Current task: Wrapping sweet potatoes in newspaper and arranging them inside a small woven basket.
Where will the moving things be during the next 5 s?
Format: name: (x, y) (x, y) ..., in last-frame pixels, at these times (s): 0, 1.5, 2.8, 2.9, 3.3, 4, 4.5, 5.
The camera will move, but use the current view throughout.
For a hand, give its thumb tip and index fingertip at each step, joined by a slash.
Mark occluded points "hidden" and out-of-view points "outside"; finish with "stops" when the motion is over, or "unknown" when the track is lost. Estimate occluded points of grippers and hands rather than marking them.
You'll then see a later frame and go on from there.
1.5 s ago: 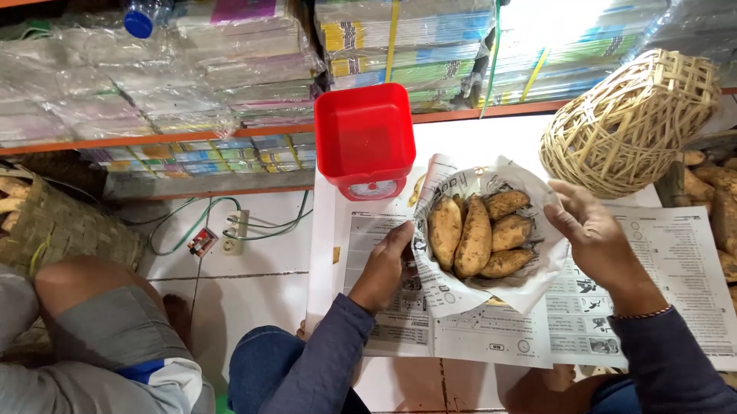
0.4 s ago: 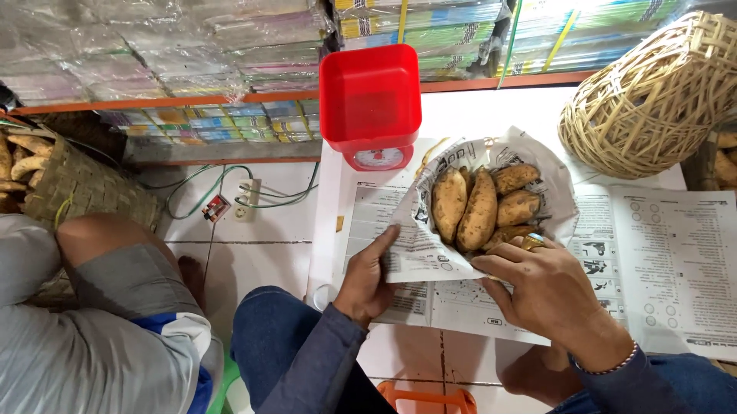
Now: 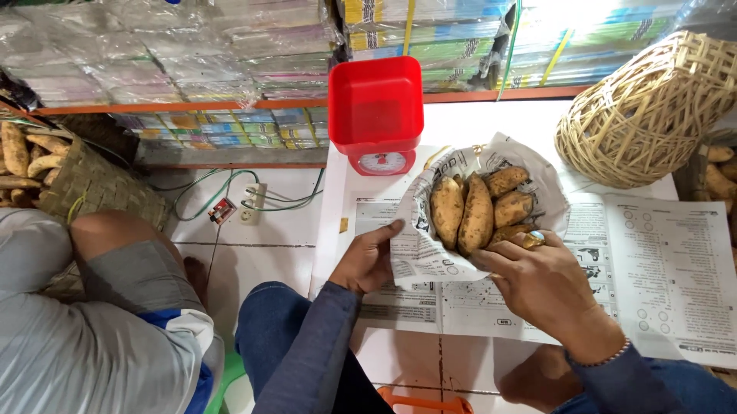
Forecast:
left hand: (398, 219)/(415, 227) (407, 237)/(405, 230) (415, 224)/(414, 199) (412, 223)/(411, 199) (411, 234)/(397, 213) (444, 246)/(424, 243) (437, 246)/(430, 244) (421, 268)/(420, 275)
right hand: (488, 273)/(482, 263) (539, 187)/(536, 186) (432, 174)/(420, 188) (435, 178)/(419, 183) (436, 162)/(429, 170) (443, 159)/(442, 158) (475, 169)/(463, 155) (495, 150)/(468, 147)

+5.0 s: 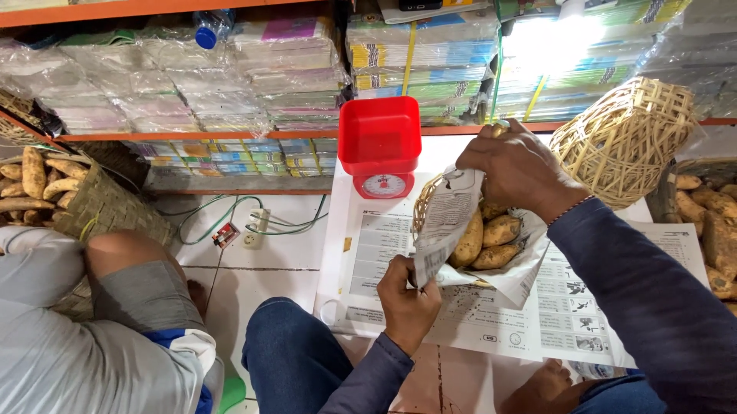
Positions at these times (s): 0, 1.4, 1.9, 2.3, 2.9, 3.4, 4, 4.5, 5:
newspaper wrapping sheet: (470, 230) (473, 226) (483, 231) (480, 235) (483, 238) (468, 229) (477, 216) (471, 226) (467, 227)
left hand: (418, 277)/(418, 283) (428, 272)/(404, 244) (417, 260)/(413, 256) (459, 305)/(451, 257) (481, 322)/(464, 276) (430, 292)/(441, 280) (423, 265)/(416, 264) (415, 195)/(404, 195) (434, 157)/(421, 146)
right hand: (482, 173)/(458, 170) (478, 144)/(446, 144) (482, 170)/(478, 163) (505, 203)/(481, 215) (502, 224)/(470, 202) (449, 152)/(452, 142) (459, 165)/(467, 114) (462, 160)/(460, 127) (488, 165)/(479, 159)

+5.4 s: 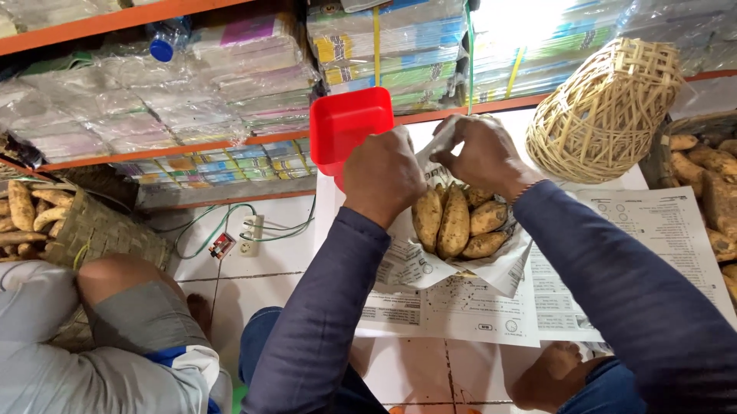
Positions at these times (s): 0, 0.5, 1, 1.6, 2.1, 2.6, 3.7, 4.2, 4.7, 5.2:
newspaper wrapping sheet: (458, 216) (452, 221) (453, 222) (459, 226) (463, 227) (462, 233) (454, 213) (458, 198) (459, 194) (462, 193)
left hand: (411, 160)/(406, 160) (423, 159)/(416, 147) (449, 157)/(446, 141) (429, 192)/(438, 175) (435, 173)/(441, 160) (446, 257)/(445, 224) (428, 264)/(412, 276) (414, 245)/(405, 259) (420, 236)/(413, 245) (448, 232)/(414, 224)
right hand: (435, 157)/(445, 152) (455, 182)/(445, 179) (463, 156)/(455, 131) (467, 171)/(450, 161) (482, 164)/(465, 166) (483, 176)/(466, 174) (456, 284)/(465, 263) (431, 291)/(430, 261) (446, 252)/(446, 243) (442, 245)/(455, 260)

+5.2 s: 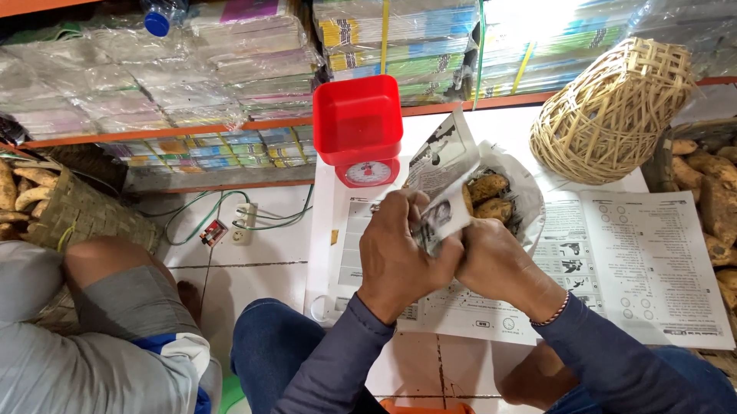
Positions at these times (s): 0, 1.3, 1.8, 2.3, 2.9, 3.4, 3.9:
newspaper wrapping sheet: (470, 190) (471, 204) (469, 211) (472, 223) (473, 222) (470, 225) (467, 217)
left hand: (456, 230)/(421, 220) (435, 258)/(432, 259) (429, 246)/(453, 188) (431, 252)/(445, 185) (433, 239)/(444, 191) (427, 243)/(438, 196) (424, 236)/(435, 201)
right hand: (445, 242)/(457, 258) (472, 262)/(458, 269) (467, 232)/(459, 221) (464, 157)/(454, 154) (481, 157)/(484, 153) (465, 200)/(467, 170) (465, 231)/(452, 221)

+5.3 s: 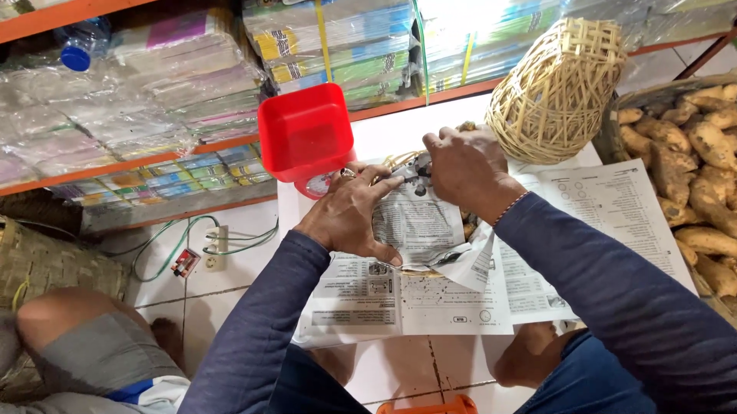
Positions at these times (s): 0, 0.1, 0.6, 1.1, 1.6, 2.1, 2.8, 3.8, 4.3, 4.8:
newspaper wrapping sheet: (435, 224) (433, 224) (437, 223) (445, 218) (452, 219) (495, 216) (488, 190) (502, 180) (510, 176) (492, 181)
left hand: (398, 267)/(402, 183) (398, 267)/(401, 186) (398, 268)/(402, 188) (413, 230)/(406, 178) (447, 223)/(440, 173) (450, 220)/(435, 164) (448, 226)/(443, 170) (475, 221)/(441, 163) (475, 221)/(438, 157) (473, 283)/(461, 234)
right hand: (432, 172)/(427, 148) (436, 155)/(434, 154) (440, 155)/(449, 152) (503, 159)/(500, 160) (498, 267)/(463, 276) (630, 248)/(564, 195) (535, 153)/(536, 116) (555, 140)/(552, 143) (558, 101)/(548, 71) (602, 175)/(554, 160)

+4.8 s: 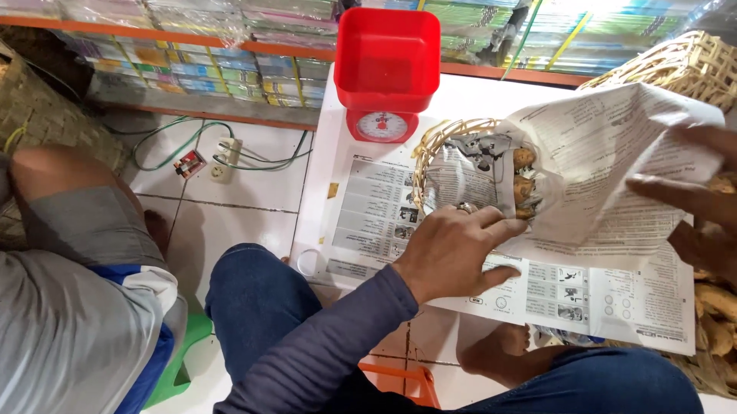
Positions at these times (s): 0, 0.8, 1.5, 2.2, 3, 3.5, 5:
newspaper wrapping sheet: (570, 178) (562, 173) (546, 170) (547, 173) (545, 167) (538, 174) (550, 175)
left hand: (517, 273)/(523, 222) (493, 244)/(525, 230) (528, 228)/(504, 221) (536, 231)/(508, 238) (512, 228)/(486, 233) (485, 220)/(462, 232) (522, 171)/(536, 138)
right hand: (682, 209)/(640, 178) (631, 196)/(611, 186) (553, 208)/(540, 132) (557, 240)/(564, 217) (549, 242)/(575, 225) (548, 240)/(550, 237) (619, 69)/(579, 58)

